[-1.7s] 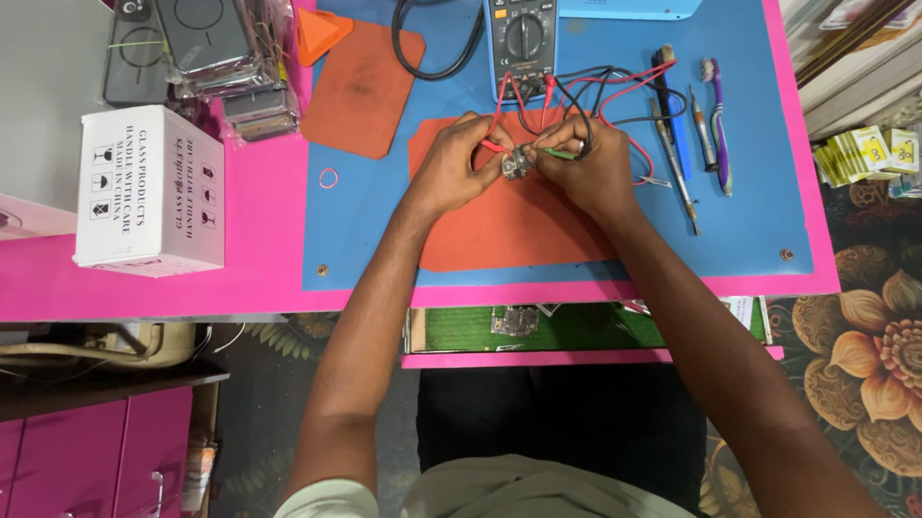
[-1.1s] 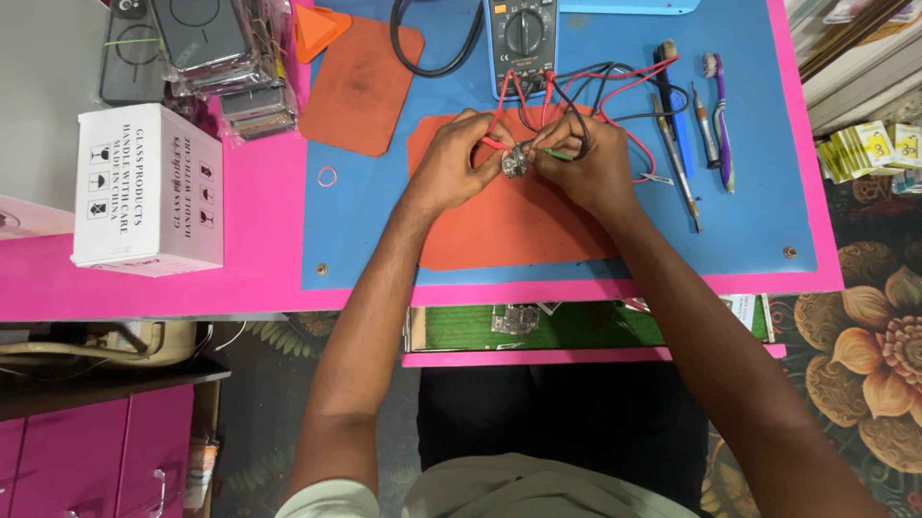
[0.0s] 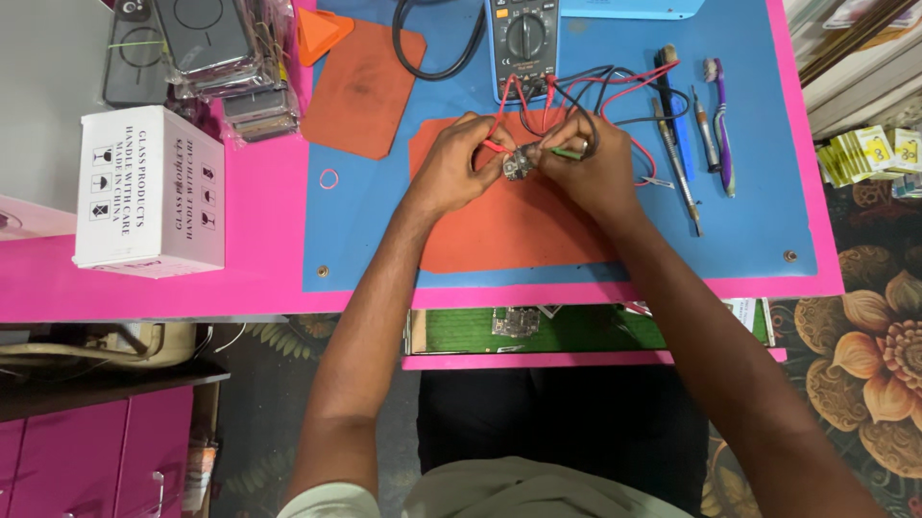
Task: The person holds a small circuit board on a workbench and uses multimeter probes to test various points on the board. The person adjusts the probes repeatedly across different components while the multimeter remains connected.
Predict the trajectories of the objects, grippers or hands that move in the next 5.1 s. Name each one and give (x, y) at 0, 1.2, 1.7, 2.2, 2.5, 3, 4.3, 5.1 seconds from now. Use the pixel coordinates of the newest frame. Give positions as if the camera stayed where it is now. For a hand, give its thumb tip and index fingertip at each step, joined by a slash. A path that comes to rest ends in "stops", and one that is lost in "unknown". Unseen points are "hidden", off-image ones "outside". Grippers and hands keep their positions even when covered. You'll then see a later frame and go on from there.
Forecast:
green probe with black lead: (565, 152) (550, 171) (553, 165) (565, 157) (562, 159) (558, 162) (567, 156) (562, 163)
right hand: (533, 152)/(549, 150) (531, 174)/(541, 166) (533, 164)/(545, 161) stops

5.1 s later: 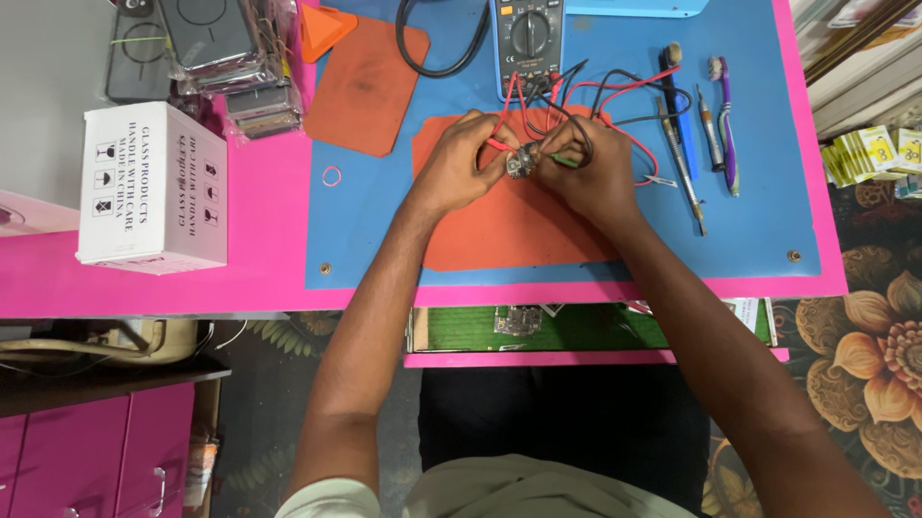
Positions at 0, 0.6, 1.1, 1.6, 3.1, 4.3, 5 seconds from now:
green probe with black lead: (565, 160) (548, 176) (572, 154) (571, 156) (565, 160) (548, 179) (548, 176)
right hand: (535, 158)/(551, 151) (532, 176)/(543, 169) (543, 155)/(559, 146) (544, 160)/(556, 149) (534, 166)/(552, 160) (532, 182)/(537, 170) (532, 176)/(539, 168)

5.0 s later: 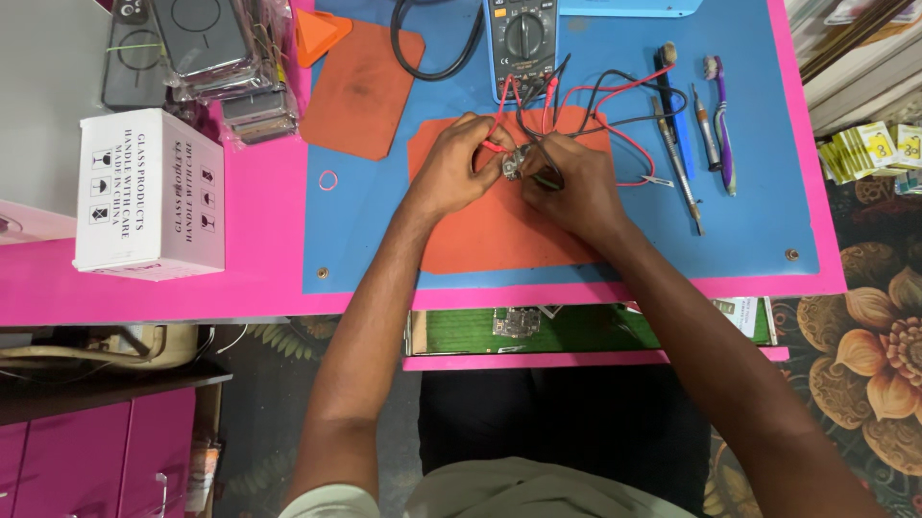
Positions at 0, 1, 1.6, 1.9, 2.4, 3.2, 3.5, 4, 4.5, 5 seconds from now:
green probe with black lead: (545, 180) (567, 164) (564, 167) (559, 170) (553, 175) (557, 171) (554, 172) (556, 172) (565, 165) (566, 163)
right hand: (528, 180)/(535, 172) (539, 166)/(554, 161) (532, 167)/(548, 161) (534, 169)/(550, 164) (535, 175)/(546, 165) (538, 172)/(549, 163) stops

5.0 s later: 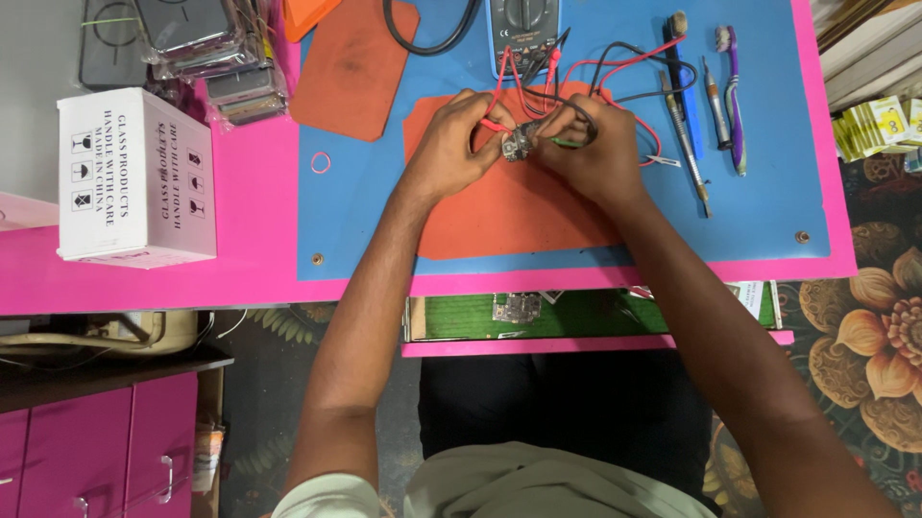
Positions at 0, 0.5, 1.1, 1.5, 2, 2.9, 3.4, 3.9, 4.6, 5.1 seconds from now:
green probe with black lead: (568, 142) (562, 147) (565, 146) (561, 149) (563, 146) (563, 145) (553, 154) (566, 144) (582, 128) (568, 141)
right hand: (533, 143)/(549, 134) (537, 146)/(554, 139) (532, 145)/(555, 141) (534, 147)/(554, 141) (533, 142)/(555, 142) (532, 142)/(553, 138) (537, 142)/(545, 139) (537, 141)/(556, 136) (551, 124)/(568, 114) (540, 136)/(557, 131)

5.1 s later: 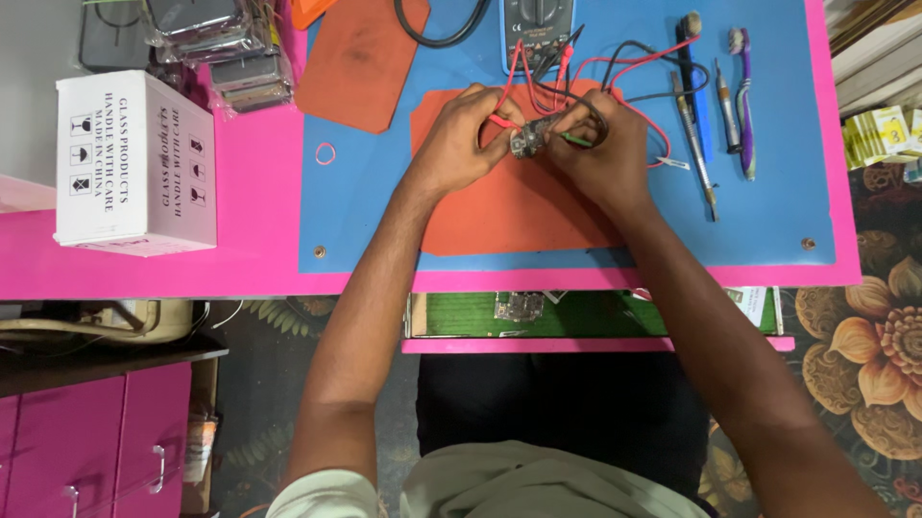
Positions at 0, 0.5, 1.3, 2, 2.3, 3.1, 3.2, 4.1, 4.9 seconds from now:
green probe with black lead: (576, 140) (575, 139) (573, 142) (570, 143) (571, 144) (569, 147) (568, 147) (553, 162) (571, 144)
right hand: (548, 134)/(565, 129) (546, 136)/(565, 133) (542, 138)/(562, 135) (540, 140)/(564, 138) (541, 144)/(562, 140) (539, 147)/(563, 141) (540, 147)/(561, 141) (544, 160)/(547, 149) (540, 147)/(565, 140)

